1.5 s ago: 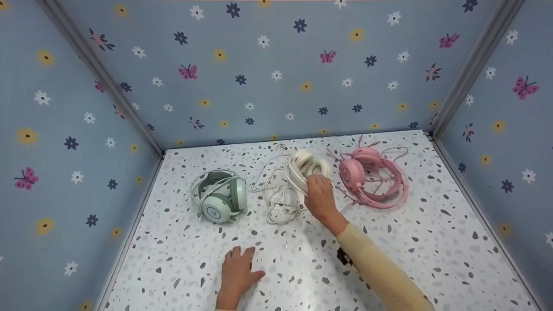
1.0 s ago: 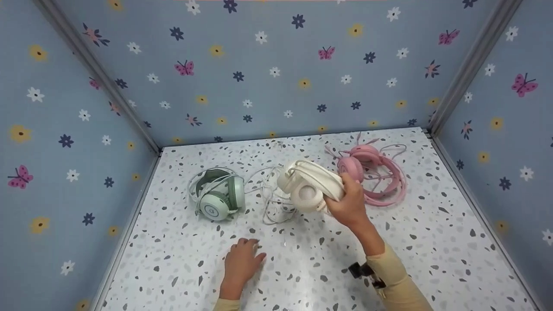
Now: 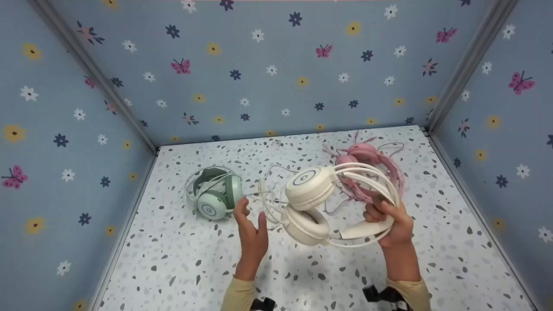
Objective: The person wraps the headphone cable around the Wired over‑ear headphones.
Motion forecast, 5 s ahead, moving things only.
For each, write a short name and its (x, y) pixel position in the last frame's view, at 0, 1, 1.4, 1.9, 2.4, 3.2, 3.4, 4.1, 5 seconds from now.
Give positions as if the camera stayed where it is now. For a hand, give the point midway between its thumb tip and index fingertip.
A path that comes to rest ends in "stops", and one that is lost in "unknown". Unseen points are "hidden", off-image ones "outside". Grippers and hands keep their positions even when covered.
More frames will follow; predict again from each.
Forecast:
white wired over-ear headphones: (335, 204) (349, 171) (345, 171) (360, 159) (383, 152) (360, 165) (344, 185) (337, 228) (352, 152)
left hand: (251, 202) (320, 220) (308, 235) (296, 249) (261, 236) (230, 174) (229, 155) (249, 171) (294, 223)
right hand: (374, 196) (372, 194) (368, 176) (383, 172) (398, 166) (377, 154) (357, 164) (358, 185) (389, 159)

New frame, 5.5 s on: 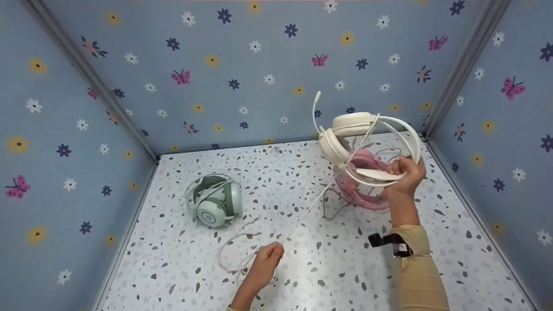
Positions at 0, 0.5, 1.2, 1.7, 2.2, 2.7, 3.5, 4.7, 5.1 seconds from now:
white wired over-ear headphones: (366, 147) (380, 145) (348, 165) (335, 205) (327, 228) (324, 200) (362, 150) (386, 144) (387, 142)
left hand: (276, 247) (247, 252) (216, 204) (220, 165) (241, 164) (270, 193) (284, 243) (244, 240) (234, 233)
right hand: (395, 155) (406, 153) (370, 154) (338, 178) (347, 192) (361, 178) (396, 159) (414, 150) (415, 148)

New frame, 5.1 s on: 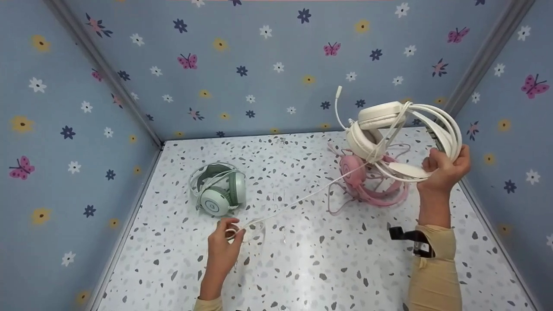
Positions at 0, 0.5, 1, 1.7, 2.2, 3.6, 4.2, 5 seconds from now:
white wired over-ear headphones: (401, 138) (394, 138) (344, 178) (340, 224) (342, 205) (359, 150) (362, 147) (340, 179)
left hand: (238, 223) (213, 206) (191, 142) (230, 132) (263, 170) (283, 234) (271, 239) (226, 185)
right hand: (430, 146) (414, 141) (357, 156) (357, 182) (374, 177) (387, 151) (386, 146) (352, 160)

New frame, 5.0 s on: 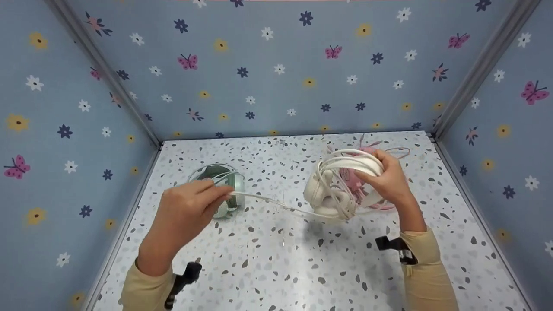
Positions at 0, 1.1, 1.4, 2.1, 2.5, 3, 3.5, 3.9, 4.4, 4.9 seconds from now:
white wired over-ear headphones: (341, 184) (315, 226) (312, 225) (305, 186) (311, 181) (312, 185) (309, 187) (291, 189) (280, 188) (280, 189)
left hand: (227, 188) (272, 181) (280, 193) (289, 205) (285, 205) (284, 208) (279, 203) (257, 200) (250, 188) (254, 187)
right hand: (352, 165) (347, 189) (349, 190) (348, 178) (347, 184) (346, 201) (330, 213) (305, 216) (339, 214) (339, 222)

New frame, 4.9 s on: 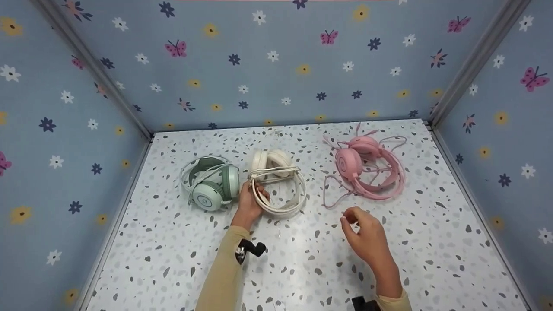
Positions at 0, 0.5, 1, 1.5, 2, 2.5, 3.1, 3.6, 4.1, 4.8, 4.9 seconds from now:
pink wired over-ear headphones: (369, 167) (369, 167) (369, 167) (369, 167) (369, 167) (369, 167) (368, 170) (360, 174) (366, 186) (345, 183) (340, 186)
left hand: (249, 178) (244, 187) (243, 197) (249, 228) (270, 232) (282, 212) (283, 203) (283, 203) (283, 212) (306, 202) (310, 202)
right hand: (335, 214) (327, 218) (337, 217) (366, 215) (361, 194) (355, 181) (357, 179) (370, 171) (386, 177) (364, 191) (362, 194)

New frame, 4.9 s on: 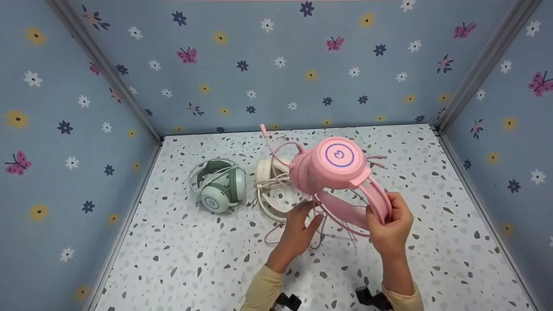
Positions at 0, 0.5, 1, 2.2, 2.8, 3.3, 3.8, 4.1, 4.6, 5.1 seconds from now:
pink wired over-ear headphones: (341, 183) (359, 169) (378, 172) (372, 165) (351, 197) (354, 224) (353, 184) (354, 184) (343, 201) (342, 210)
left hand: (315, 204) (293, 209) (267, 198) (294, 213) (268, 202) (220, 156) (334, 252) (308, 238) (294, 218) (276, 205)
right hand: (366, 197) (382, 191) (405, 188) (384, 183) (377, 193) (390, 211) (391, 183) (392, 175) (376, 178) (373, 187)

